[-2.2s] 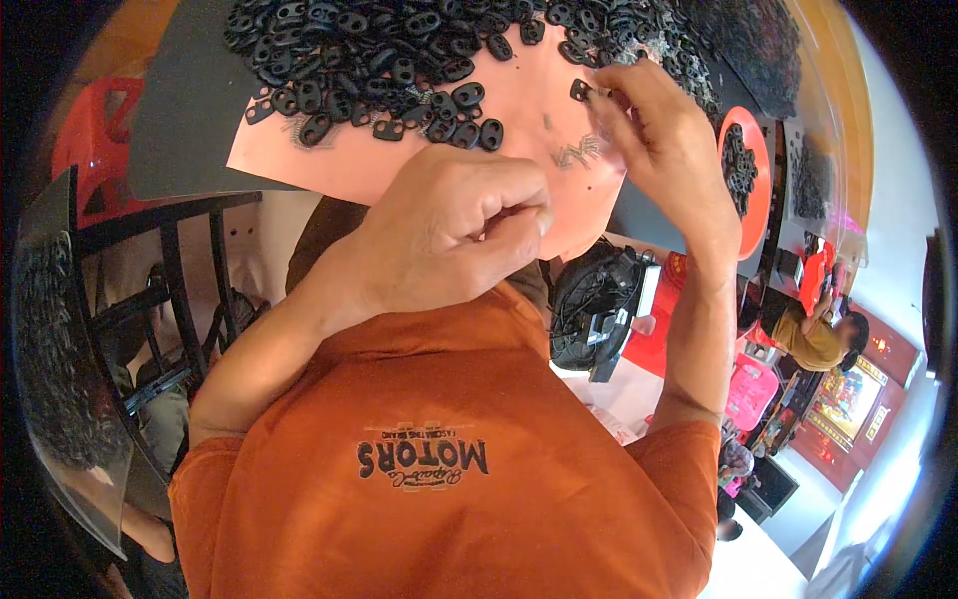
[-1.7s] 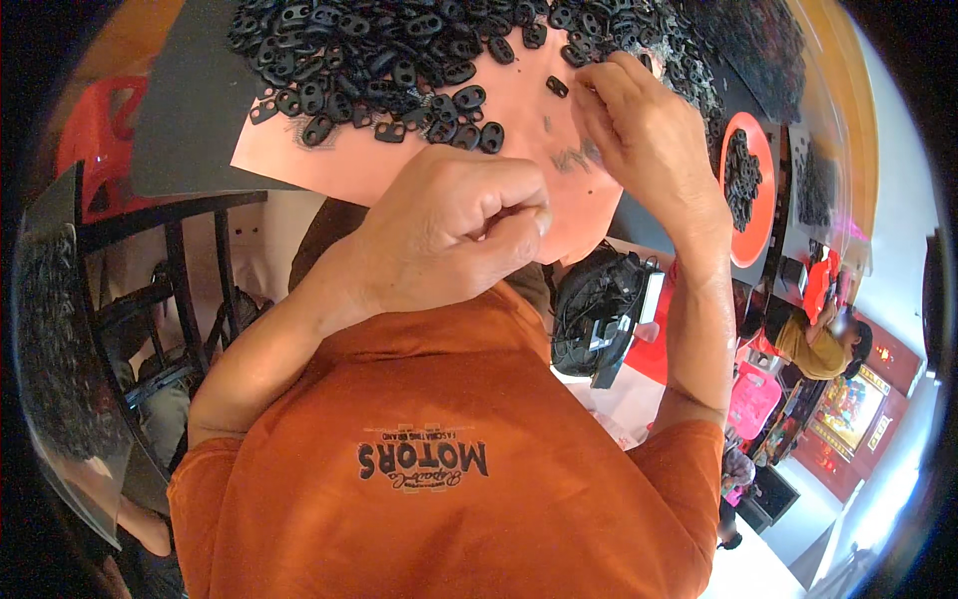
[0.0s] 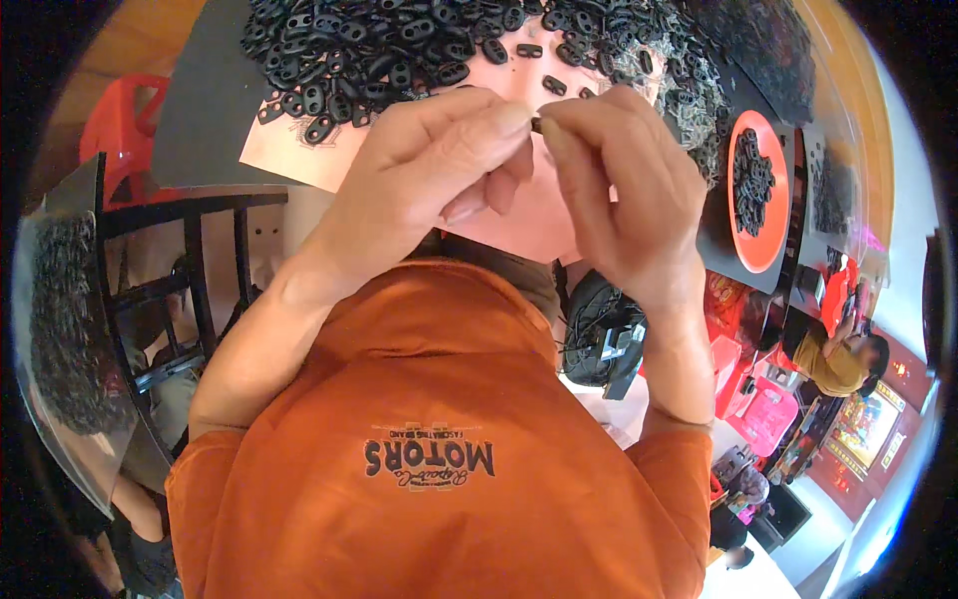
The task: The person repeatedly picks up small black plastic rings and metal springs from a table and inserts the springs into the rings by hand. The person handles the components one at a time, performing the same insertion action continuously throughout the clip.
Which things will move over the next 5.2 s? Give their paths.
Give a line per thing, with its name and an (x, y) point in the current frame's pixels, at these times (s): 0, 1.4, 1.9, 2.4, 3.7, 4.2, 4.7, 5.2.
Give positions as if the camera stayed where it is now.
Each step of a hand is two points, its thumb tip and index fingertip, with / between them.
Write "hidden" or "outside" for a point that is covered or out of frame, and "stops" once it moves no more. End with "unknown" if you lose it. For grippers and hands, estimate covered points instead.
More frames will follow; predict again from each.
black plastic two-hole insert: (536, 124) (512, 203) (521, 165) (512, 163) (508, 157) stops
left hand: (522, 120)/(516, 177) (500, 229)/(499, 221) (503, 162)/(507, 185) (497, 157)/(497, 183) (490, 151)/(500, 167) (492, 148)/(508, 162) stops
right hand: (554, 141)/(558, 120) (520, 217)/(534, 204) (586, 134)/(593, 128) (563, 112)/(573, 104) (577, 142)/(581, 131) (578, 115)/(582, 103) (561, 98)/(555, 80) (559, 110)/(562, 95)

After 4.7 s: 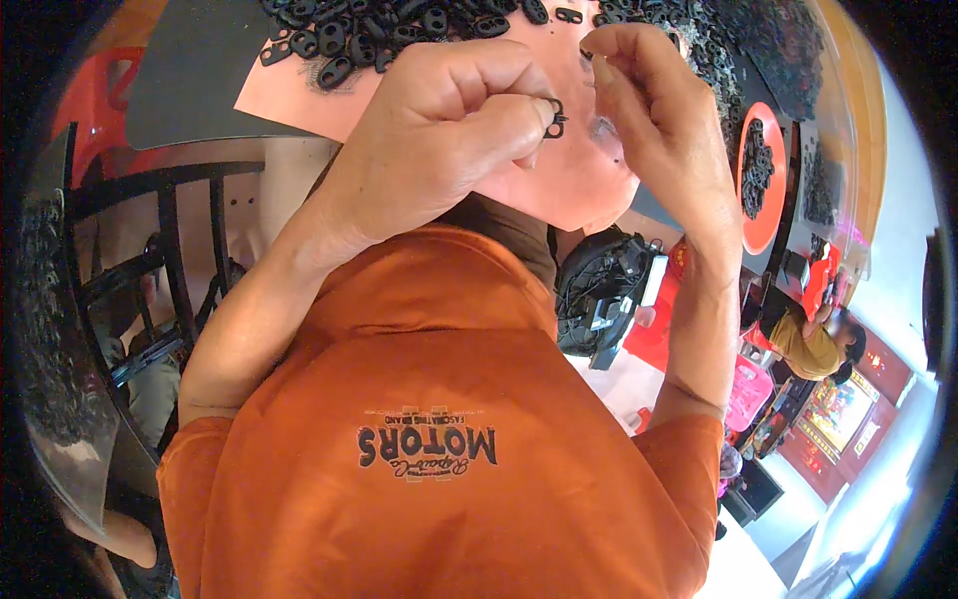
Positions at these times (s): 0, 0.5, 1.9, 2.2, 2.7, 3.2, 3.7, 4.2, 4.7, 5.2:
black plastic two-hole insert: (554, 118) (558, 119) (552, 117) (553, 114) (550, 109) (565, 101) (564, 101) (559, 99) (563, 100) (587, 104)
left hand: (543, 109)/(548, 124) (546, 109)/(548, 132) (534, 100)/(538, 122) (538, 99)/(542, 121) (542, 99)/(552, 113) (569, 99)/(573, 110) (568, 106)/(573, 114) (562, 105)/(569, 111) (566, 102)/(573, 108) (579, 106)/(571, 126)
right hand: (602, 69)/(593, 50) (597, 81)/(598, 66) (593, 113)/(597, 93) (611, 115)/(616, 101) (608, 106)/(603, 90) (606, 83)/(595, 89) (596, 84)/(585, 94) (585, 82)/(576, 101) (587, 89)/(587, 86) (624, 94)/(636, 108)

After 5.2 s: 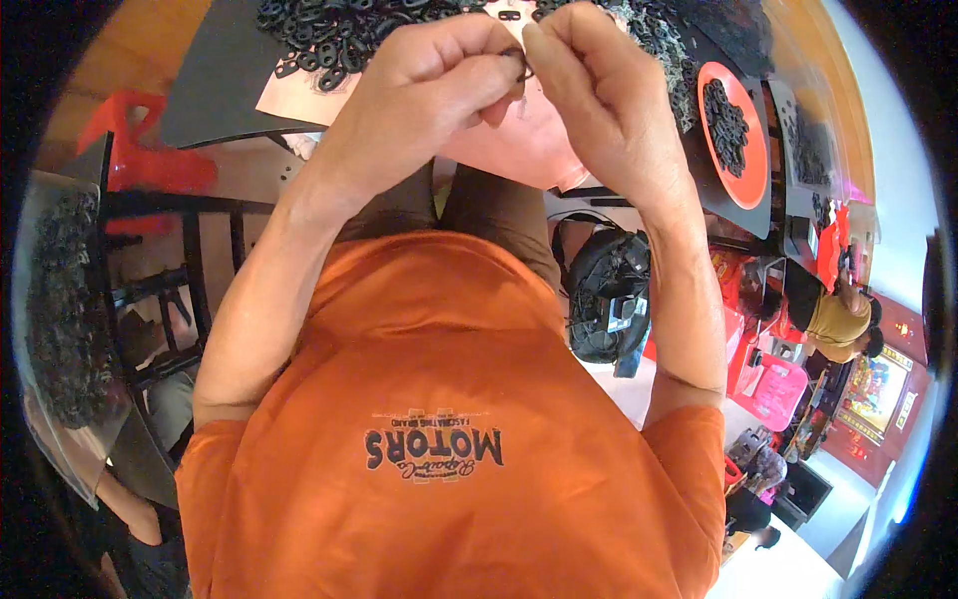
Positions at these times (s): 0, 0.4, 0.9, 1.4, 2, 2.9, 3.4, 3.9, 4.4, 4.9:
black plastic two-hole insert: (519, 64) (537, 113) (544, 157) (518, 106) (511, 111) (501, 102) (497, 100) (506, 106) (502, 97) (501, 99)
black oval plastic ring shell: (481, 18) (481, 18) (481, 18) (481, 18) (489, 27) (480, 39) (479, 38) (508, 37) (529, 69) (516, 58)
small metal spring: hidden hidden hidden (533, 102) (526, 104) (514, 94) (511, 94) (519, 99) (515, 90) (513, 92)
left hand: (512, 65)/(514, 85) (531, 115)/(521, 142) (534, 167)/(529, 178) (508, 108)/(505, 126) (501, 107)/(500, 131) (489, 103)/(493, 115) (490, 100)/(494, 110) (493, 103)/(501, 121) (488, 92)/(503, 108) (482, 87)/(499, 110)
right hand: (539, 44)/(559, 58) (574, 112)/(572, 114) (562, 149)/(557, 175) (528, 31)/(525, 21) (507, 26)/(504, 11) (519, 32)/(511, 22) (487, 44)/(486, 30) (518, 36)/(507, 21) (540, 65)/(520, 57) (526, 59)/(514, 50)

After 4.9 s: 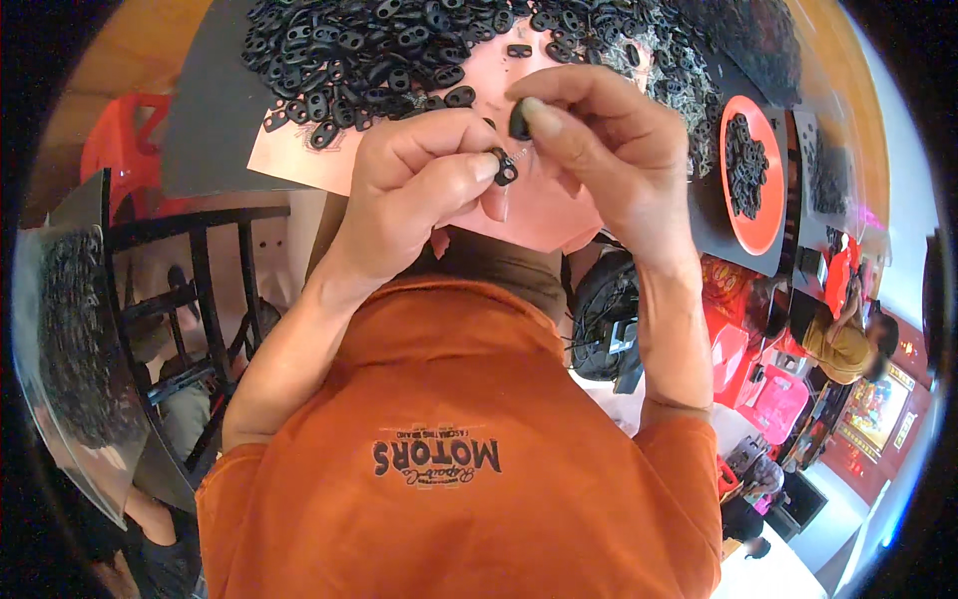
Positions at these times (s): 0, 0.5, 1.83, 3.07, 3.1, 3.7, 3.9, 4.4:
black plastic two-hole insert: (503, 168) (490, 153) (535, 178) (530, 167) (532, 172) (541, 189) (537, 191) hidden
black oval plastic ring shell: (521, 120) (510, 184) (562, 176) (541, 164) (538, 165) (542, 174) (540, 178) (533, 177)
small metal spring: (516, 159) hidden (548, 175) hidden hidden hidden hidden hidden
left hand: (482, 154)/(500, 178) (467, 145)/(480, 167) (519, 185)/(510, 199) (519, 141)/(528, 173) (519, 140)/(528, 171) (520, 159)/(498, 200) (519, 161)/(494, 201) (514, 159)/(478, 193)
right hand: (532, 120)/(520, 104) (525, 177)/(515, 185) (566, 167)/(565, 183) (521, 189)/(527, 126) (520, 191)/(524, 128) (509, 221)/(558, 168) (503, 223)/(563, 180) (495, 219)/(547, 183)

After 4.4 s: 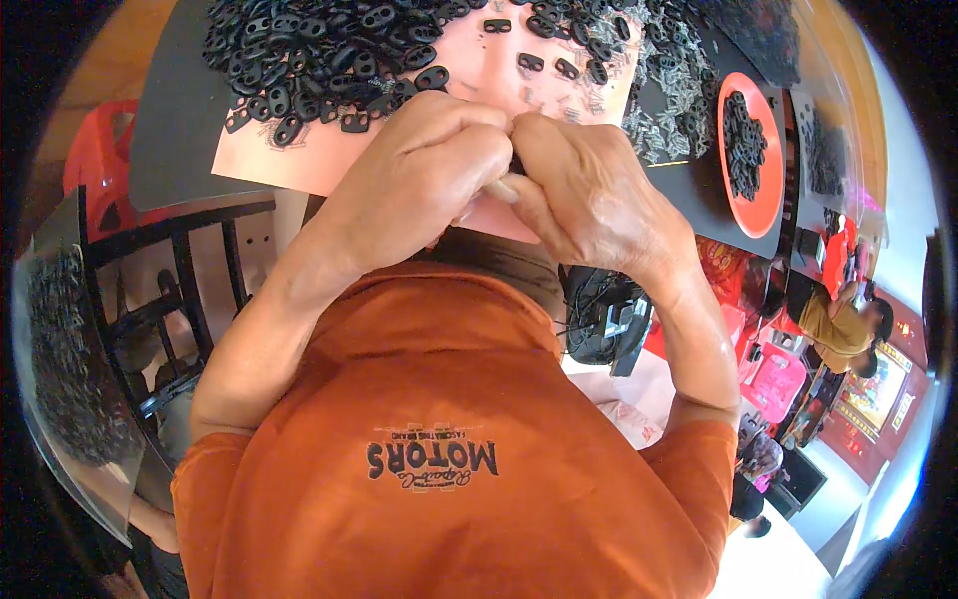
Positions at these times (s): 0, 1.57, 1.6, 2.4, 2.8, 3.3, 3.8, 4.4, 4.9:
black plastic two-hole insert: (530, 61) (530, 61) (530, 61) (530, 61) (530, 61) (530, 55) (523, 130) (503, 117) (504, 161)
left hand: (493, 142)/(454, 181) (507, 158)/(497, 183) (508, 156)/(495, 181) (511, 167)/(478, 189) (511, 172)/(484, 193) (517, 171)/(487, 195) (516, 120)/(501, 162) (492, 97)/(502, 132) (490, 124)/(481, 177)
right hand: (474, 210)/(531, 167) (554, 150)/(542, 155) (549, 152)/(540, 157) (772, 146)/(765, 148) (621, 99)/(619, 78) (549, 73)/(554, 63) (535, 147)/(531, 134) (514, 132)/(512, 121) (504, 169)/(509, 147)

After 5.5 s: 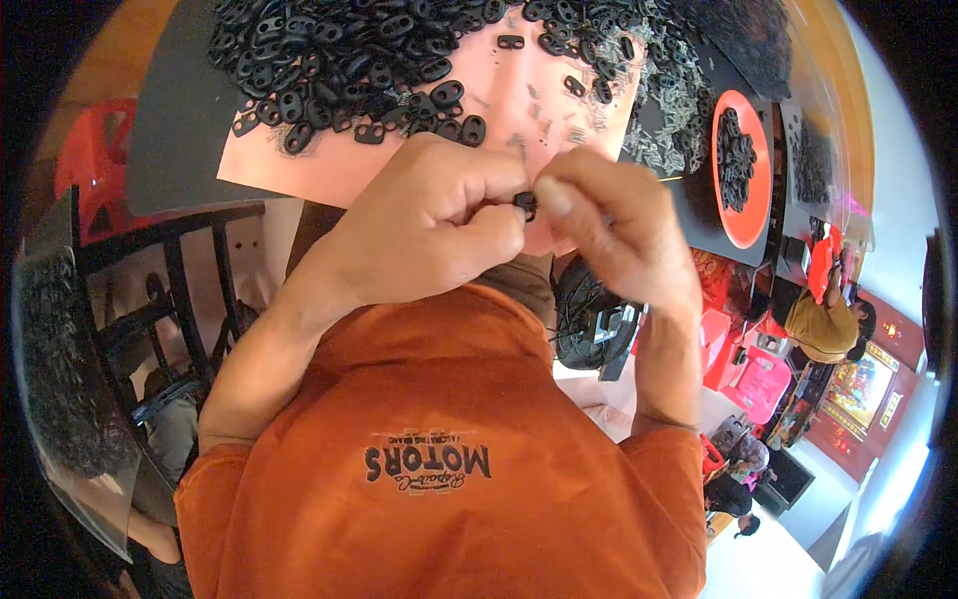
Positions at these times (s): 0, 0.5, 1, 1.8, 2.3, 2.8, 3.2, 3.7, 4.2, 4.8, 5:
black plastic two-hole insert: (525, 204) (525, 202) (524, 184) (523, 163) (524, 166) (523, 163) (528, 173) (528, 183) stops
small metal spring: hidden hidden hidden (546, 153) (540, 155) (533, 155) (539, 166) (545, 179) stops
black oval plastic ring shell: hidden hidden hidden hidden hidden hidden hidden hidden hidden (475, 61) (492, 70)
left hand: (496, 211)/(498, 224) (514, 202)/(479, 230) (504, 183)/(495, 209) (518, 165)/(506, 195) (519, 172)/(509, 194) (509, 168)/(511, 187) (509, 176)/(491, 201) (515, 184)/(502, 210) (519, 187)/(492, 207) (517, 194)/(493, 211) (515, 196)/(491, 213)
right hand: (547, 189)/(548, 187) (491, 96)/(499, 80) (566, 115)/(561, 93) (560, 144)/(557, 150) (554, 144)/(550, 149) (541, 146)/(542, 159) (541, 163)/(546, 165) (563, 73)/(563, 62) (504, 26)/(491, 5) (512, 42)/(513, 29) (508, 60)/(508, 48)

